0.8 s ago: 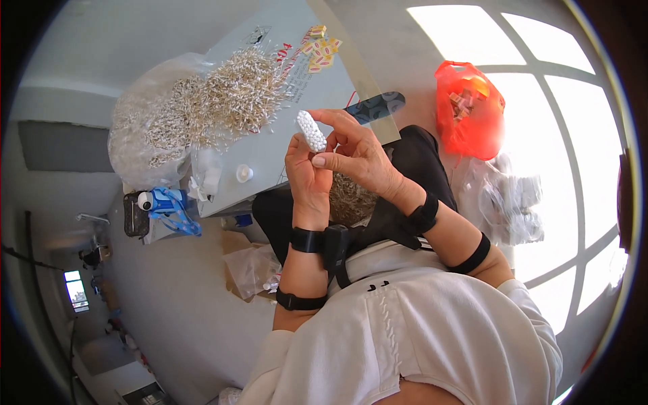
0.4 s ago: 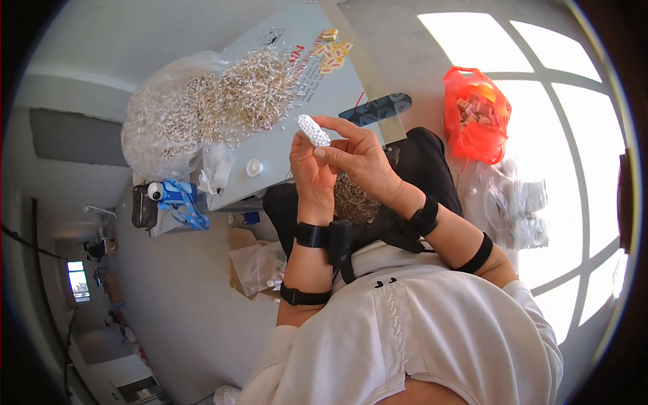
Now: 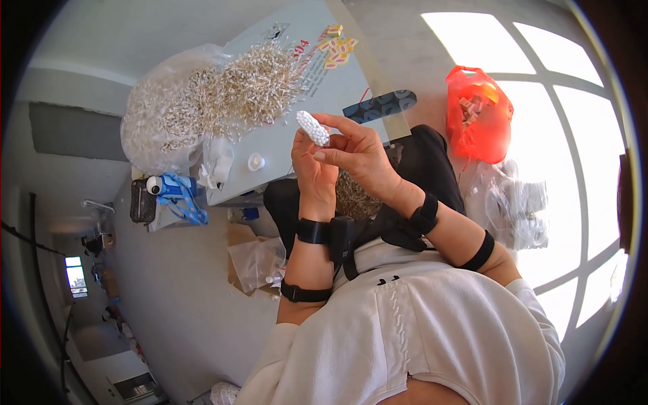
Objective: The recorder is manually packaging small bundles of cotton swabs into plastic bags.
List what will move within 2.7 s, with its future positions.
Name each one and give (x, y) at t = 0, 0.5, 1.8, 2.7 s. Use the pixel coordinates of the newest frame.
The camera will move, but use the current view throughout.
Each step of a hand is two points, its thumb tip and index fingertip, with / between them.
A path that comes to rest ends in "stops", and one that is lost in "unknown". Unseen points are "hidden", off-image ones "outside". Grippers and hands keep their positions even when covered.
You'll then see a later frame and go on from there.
right hand: (319, 153)/(312, 117) (326, 139)/(320, 122) (328, 157)/(333, 148) (338, 152)/(329, 141)

